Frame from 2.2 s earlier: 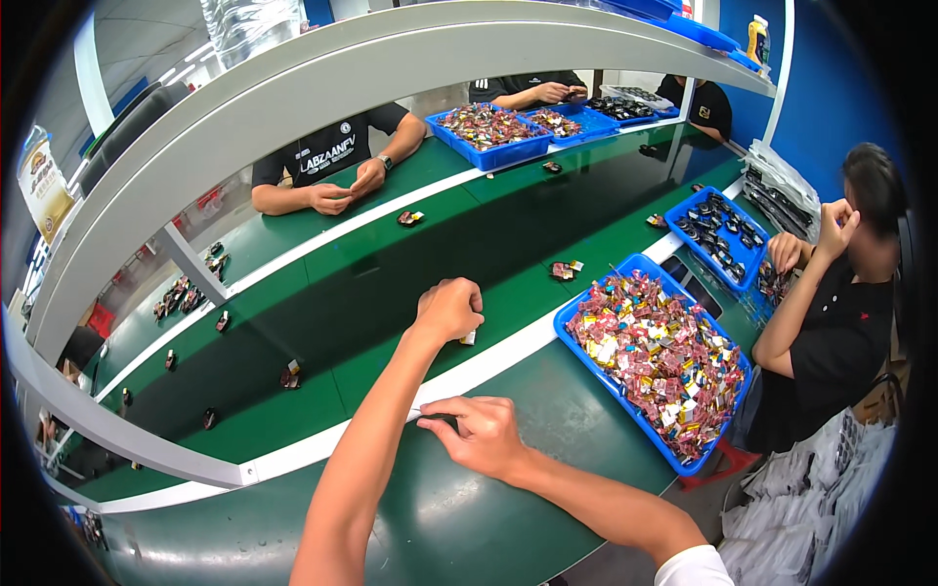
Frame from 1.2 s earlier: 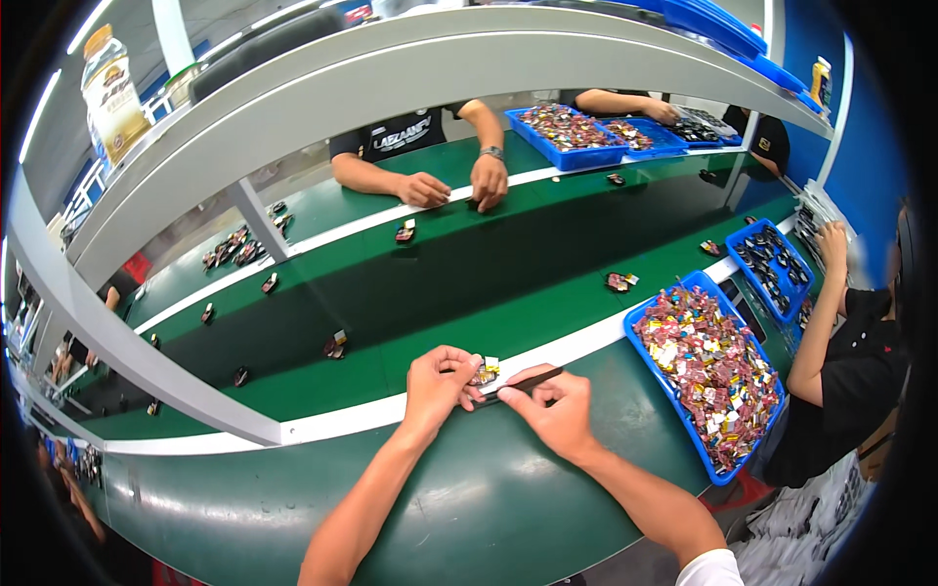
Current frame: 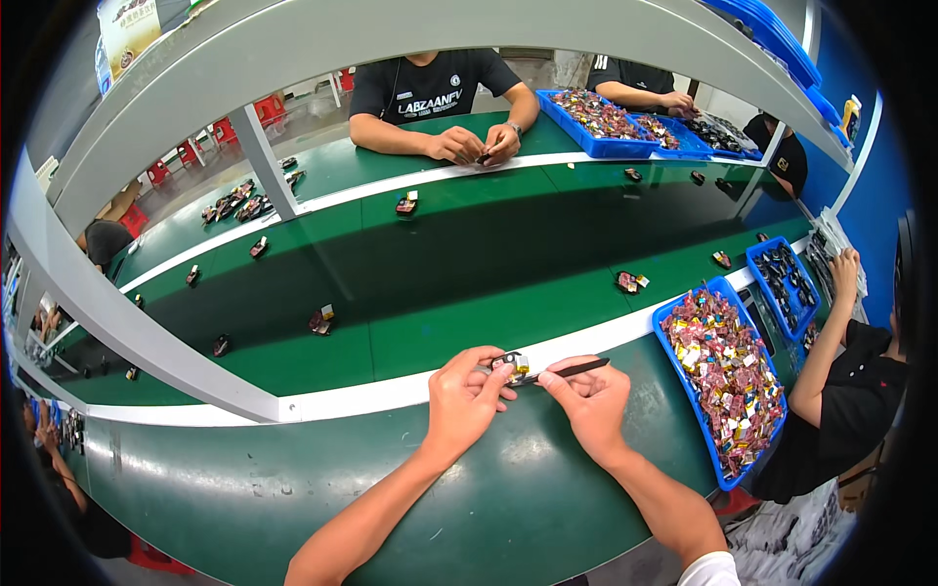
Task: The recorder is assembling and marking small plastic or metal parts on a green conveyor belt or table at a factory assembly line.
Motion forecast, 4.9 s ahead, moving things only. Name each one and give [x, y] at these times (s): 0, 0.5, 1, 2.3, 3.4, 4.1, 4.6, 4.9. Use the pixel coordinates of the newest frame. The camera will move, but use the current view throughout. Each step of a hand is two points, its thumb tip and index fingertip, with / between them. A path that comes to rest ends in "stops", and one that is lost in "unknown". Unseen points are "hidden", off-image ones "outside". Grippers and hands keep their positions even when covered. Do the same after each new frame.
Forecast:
black tweezers: [572, 371] [559, 374] [563, 376] [570, 373] [562, 382] [550, 402] [547, 386] [544, 377]
small black shell with circuit board and battery: [511, 368] [506, 362] [508, 364] [520, 373] [516, 375] [514, 377] [509, 369] [392, 307]
left hand: [508, 367]/[504, 356] [499, 364]/[496, 350] [503, 367]/[499, 352] [506, 368]/[516, 357] [500, 369]/[511, 361] [510, 377]/[511, 363] [497, 367]/[497, 355] [384, 306]/[381, 306]
right hand: [545, 375]/[550, 368] [540, 381]/[545, 372] [541, 380]/[548, 371] [544, 380]/[549, 370] [537, 388]/[544, 380] [529, 399]/[532, 400] [530, 388]/[536, 382] [530, 380]/[537, 373]

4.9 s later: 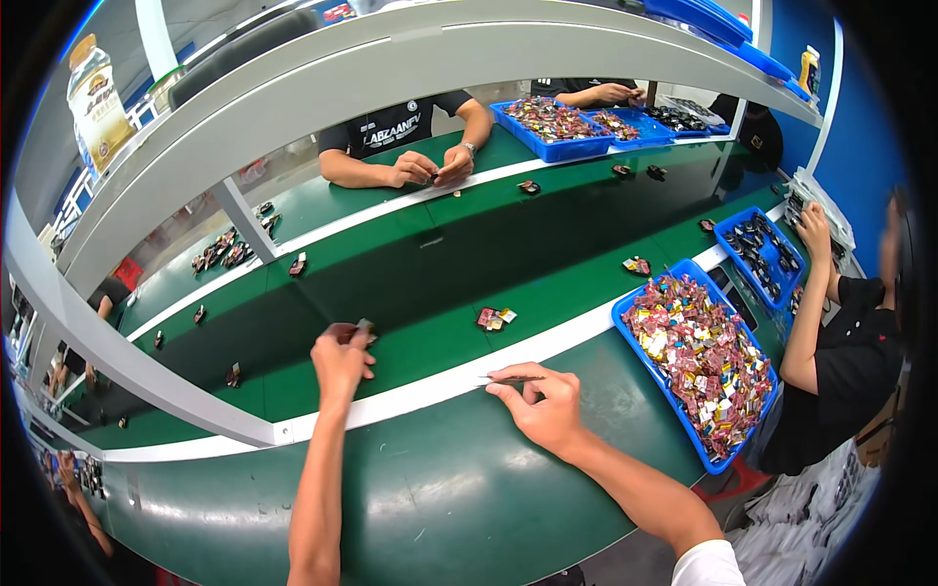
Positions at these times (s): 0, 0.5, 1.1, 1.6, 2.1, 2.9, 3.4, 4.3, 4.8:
black tweezers: [507, 381] [512, 382] [532, 370] [534, 367] [537, 363] [539, 365] [537, 366] [532, 376] [524, 391]
small black shell with circuit board and battery: [362, 331] [272, 361] stops
small black shell with circuit board and battery: [494, 318] [487, 323] [470, 361] [471, 363] [477, 366] stops
left hand: [362, 331]/[360, 331] [483, 312]/[474, 317] [469, 356]/[472, 357] [476, 358]/[478, 361] [482, 361]/[484, 360] [483, 361]/[494, 360] [485, 367]/[494, 361] [481, 364]/[490, 357] [487, 371]/[488, 362]
right hand: [494, 385]/[500, 377] [495, 389]/[500, 380] [508, 376]/[515, 368] [512, 375]/[518, 366] [519, 370]/[522, 364] [515, 374]/[521, 363] [512, 375]/[517, 364] [509, 382]/[515, 377] [501, 390]/[502, 388]

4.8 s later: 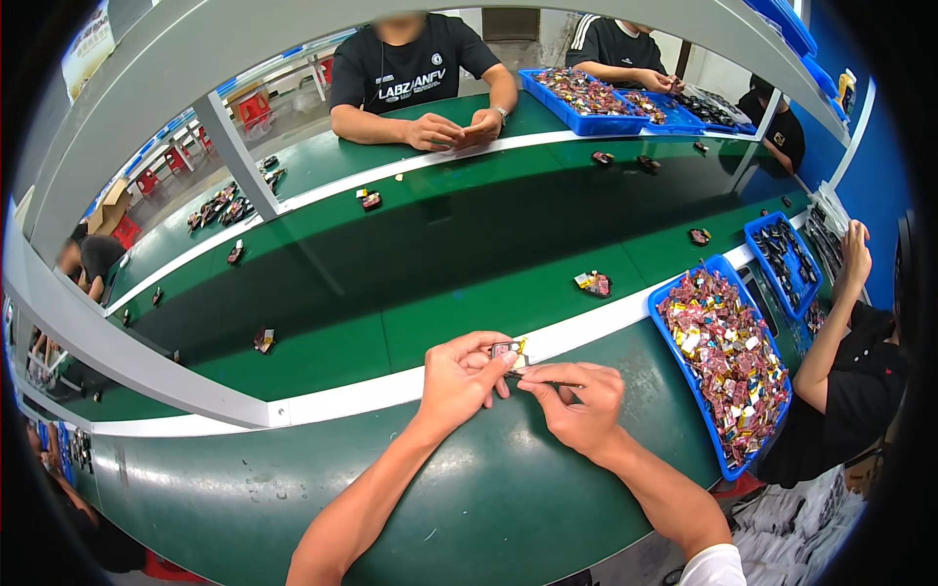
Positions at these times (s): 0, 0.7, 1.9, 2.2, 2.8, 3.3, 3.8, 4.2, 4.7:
black tweezers: [554, 382] [546, 372] [526, 377] [525, 378] [532, 365] [556, 366] [551, 369] [556, 362] [559, 362]
small black shell with circuit board and battery: [509, 355] [504, 349] [308, 305] stops
small black shell with circuit board and battery: [594, 283] [594, 283] [583, 289] [576, 297] [524, 318] [489, 376] [479, 379] [484, 379] [487, 379]
left hand: [511, 356]/[511, 345] [488, 336]/[491, 331] [539, 278]/[526, 294] [527, 282]/[511, 291] [472, 303]/[470, 305] [483, 359]/[483, 361] [496, 365]/[494, 364] [500, 368]/[498, 366] [502, 369]/[505, 362]

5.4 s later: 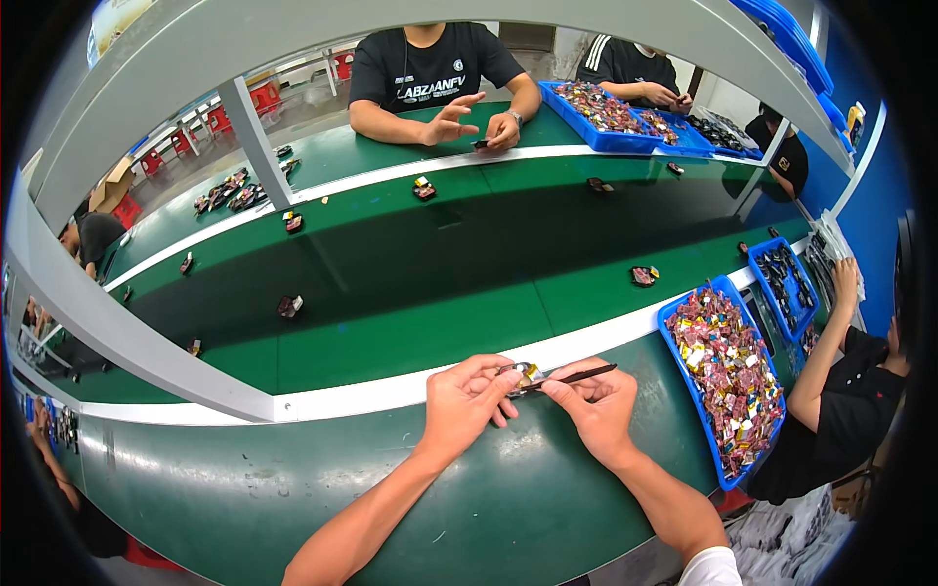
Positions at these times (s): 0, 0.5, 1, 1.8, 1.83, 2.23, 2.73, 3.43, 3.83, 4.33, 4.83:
black tweezers: [575, 377] [575, 381] [572, 386] [565, 390] [565, 390] [564, 398] [547, 398] [541, 396] [542, 392] [570, 364] [577, 365]
small black shell with circuit board and battery: [523, 377] [521, 372] [519, 379] [520, 379] [520, 379] [519, 380] [489, 363] [339, 307] stops
small black shell with circuit board and battery: [643, 275] [643, 275] [643, 275] [643, 275] [643, 275] [643, 275] [643, 275] [643, 275] [548, 289] [499, 366] [515, 371]
left hand: [516, 373]/[516, 366] [513, 373]/[512, 362] [508, 370]/[509, 364] [505, 367]/[509, 366] [505, 367]/[509, 366] [518, 380]/[515, 367] [493, 361]/[489, 354] [542, 276]/[534, 282] [557, 281]/[539, 287] [502, 355]/[497, 356] [512, 360]/[508, 359]
right hand: [548, 385]/[553, 375] [547, 386]/[552, 379] [544, 390]/[549, 383] [538, 396]/[545, 396] [538, 396]/[545, 396] [536, 400]/[542, 395] [531, 397]/[538, 393] [526, 398]/[534, 392] [528, 395]/[537, 390] [550, 370]/[557, 365] [551, 371]/[557, 365]

